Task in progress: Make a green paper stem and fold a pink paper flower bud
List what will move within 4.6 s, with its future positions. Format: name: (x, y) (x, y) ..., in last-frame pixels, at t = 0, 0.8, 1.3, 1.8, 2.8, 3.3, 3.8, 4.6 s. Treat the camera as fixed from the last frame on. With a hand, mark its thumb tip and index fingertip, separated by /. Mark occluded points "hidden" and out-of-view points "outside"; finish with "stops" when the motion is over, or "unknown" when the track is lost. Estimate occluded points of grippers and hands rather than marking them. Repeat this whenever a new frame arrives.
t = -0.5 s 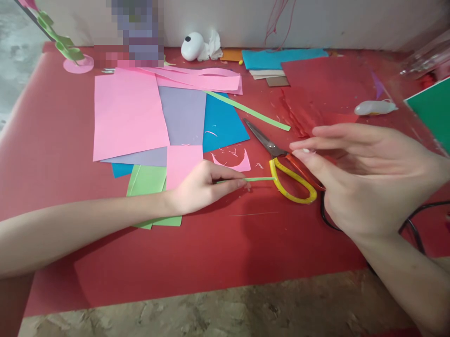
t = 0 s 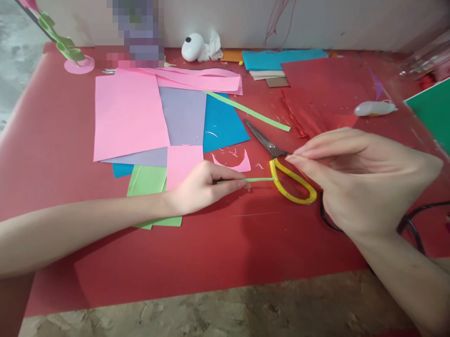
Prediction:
rolled green paper stem: (247, 180) (247, 181) (247, 180) (247, 181) (248, 181) (249, 180) (254, 159) (271, 186)
left hand: (245, 182)/(250, 192) (246, 183)/(250, 191) (245, 182)/(249, 191) (245, 183)/(250, 193) (247, 183)/(251, 192) (245, 183)/(250, 192) (249, 163)/(254, 177) (266, 188)/(269, 198)
right hand: (289, 151)/(301, 157) (285, 155)/(295, 165) (281, 157)/(305, 167) (279, 157)/(285, 159) (291, 178)/(288, 189) (293, 187)/(300, 191) (264, 188)/(273, 167) (257, 190)/(260, 183)

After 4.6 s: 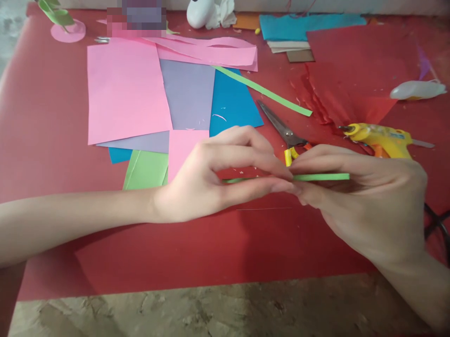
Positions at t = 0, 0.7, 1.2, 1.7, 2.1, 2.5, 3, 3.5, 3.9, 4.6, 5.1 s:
rolled green paper stem: (294, 178) (286, 182) (294, 184) (284, 187) (296, 190) (300, 174) (295, 172) (290, 185) (282, 184) (282, 196) (274, 196)
left hand: (288, 181)/(290, 193) (285, 185)/(279, 188) (281, 168)/(276, 177) (275, 179)/(267, 187) (266, 158)/(244, 175) (284, 188)/(276, 199) (275, 181)/(273, 199) (285, 196)/(270, 205) (279, 194)/(257, 205) (254, 196)/(257, 209) (253, 191)/(239, 205)
right hand: (273, 182)/(279, 174) (270, 179)/(279, 181) (273, 183)/(283, 182) (267, 182)/(279, 186) (276, 186)/(286, 187) (288, 177)/(291, 172) (329, 153)/(298, 176) (314, 159)/(309, 197) (294, 172)/(290, 202) (285, 184)/(294, 210) (279, 187)/(293, 219)

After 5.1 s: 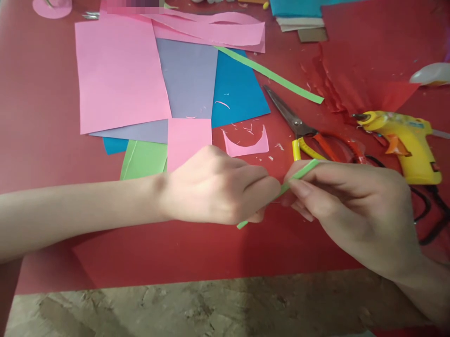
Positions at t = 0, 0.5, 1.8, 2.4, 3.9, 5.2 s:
rolled green paper stem: (283, 189) (292, 189) (311, 180) (310, 186) (307, 189) (298, 185)
left hand: (259, 184)/(244, 199) (268, 193)/(270, 201) (287, 170)/(259, 197) (291, 177)/(292, 181) (294, 185)/(291, 193) (294, 180)/(293, 183)
right hand: (289, 179)/(304, 214) (300, 177)/(300, 204) (284, 186)/(297, 210) (296, 188)/(303, 208) (287, 187)/(294, 211) (283, 188)/(291, 210)

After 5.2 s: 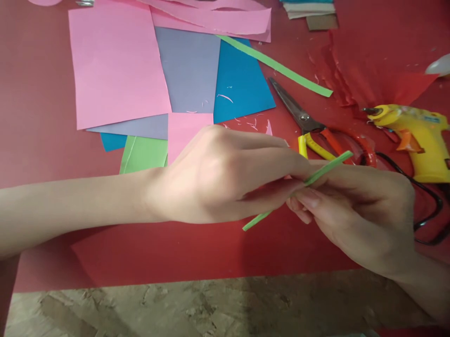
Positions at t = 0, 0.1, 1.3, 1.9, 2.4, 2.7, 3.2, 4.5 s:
rolled green paper stem: (307, 183) (305, 184) (354, 213) (353, 175) hidden (324, 149) (304, 147) (228, 223)
left hand: (303, 178)/(301, 181) (298, 176)/(292, 185) (302, 187)/(306, 178) (307, 184)/(295, 184) (282, 148)/(257, 176) (283, 150)/(285, 140) (264, 162)/(263, 169) unknown
right hand: (290, 186)/(298, 209) (290, 186)/(298, 212) (306, 173)/(319, 209) (312, 174)/(310, 170) (439, 93)/outside (331, 139)/(338, 137) (307, 151)/(285, 159) (238, 231)/(232, 218)

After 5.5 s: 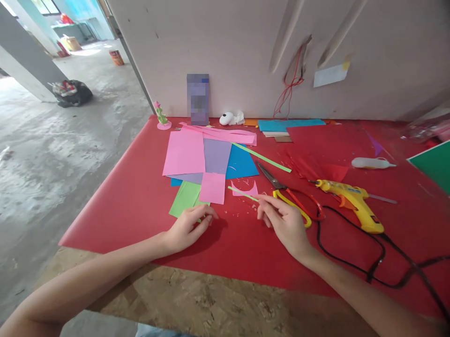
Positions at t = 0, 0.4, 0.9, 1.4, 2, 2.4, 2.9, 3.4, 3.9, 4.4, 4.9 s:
rolled green paper stem: (244, 194) (237, 182) (225, 191) (232, 195) (184, 175) stops
long pink paper strip: (219, 130) (219, 130) (219, 130) (219, 130) (219, 130) (219, 131) (224, 118) (215, 148) (220, 160) (234, 226) (242, 226)
left hand: (208, 213)/(214, 220) (214, 221)/(221, 224) (223, 241)/(226, 241) (223, 239)/(222, 238) (249, 239)/(235, 235) (246, 238)/(238, 237) (239, 224)/(246, 221) (213, 134)/(221, 139) (190, 118)/(197, 128) (240, 173)/(241, 171) (231, 152)/(227, 162)
right hand: (258, 200)/(252, 199) (256, 197)/(250, 185) (237, 193)/(228, 187) (239, 188)/(241, 188) (204, 140)/(209, 146) (238, 129)/(241, 127) (241, 124)/(244, 124) (250, 184)/(248, 185) (258, 203)/(260, 208) (227, 176)/(230, 185) (225, 184)/(233, 193)

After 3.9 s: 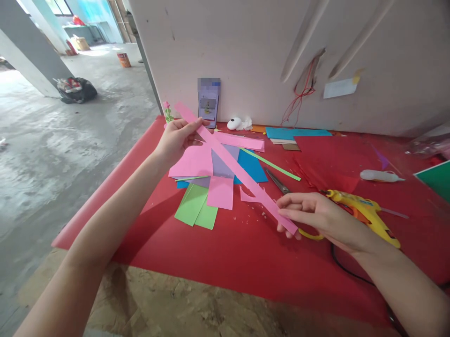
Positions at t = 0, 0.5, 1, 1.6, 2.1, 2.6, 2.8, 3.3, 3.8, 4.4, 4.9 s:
long pink paper strip: (232, 164) (245, 235) (254, 235) (256, 232) (258, 231) (255, 230) (253, 227) (261, 176) (266, 193) (231, 149) (213, 150)
left hand: (205, 119)/(211, 130) (257, 178)/(256, 176) (248, 156)/(242, 167) unknown
right hand: (275, 211)/(273, 216) (243, 181)/(243, 191) (241, 189)/(247, 199) (244, 190)/(250, 198) (248, 189)/(250, 195) (248, 185)/(248, 191) (249, 185)/(250, 193) (259, 178)/(257, 186) (254, 181)/(252, 190) (256, 182)/(252, 197) (269, 198)/(253, 212)

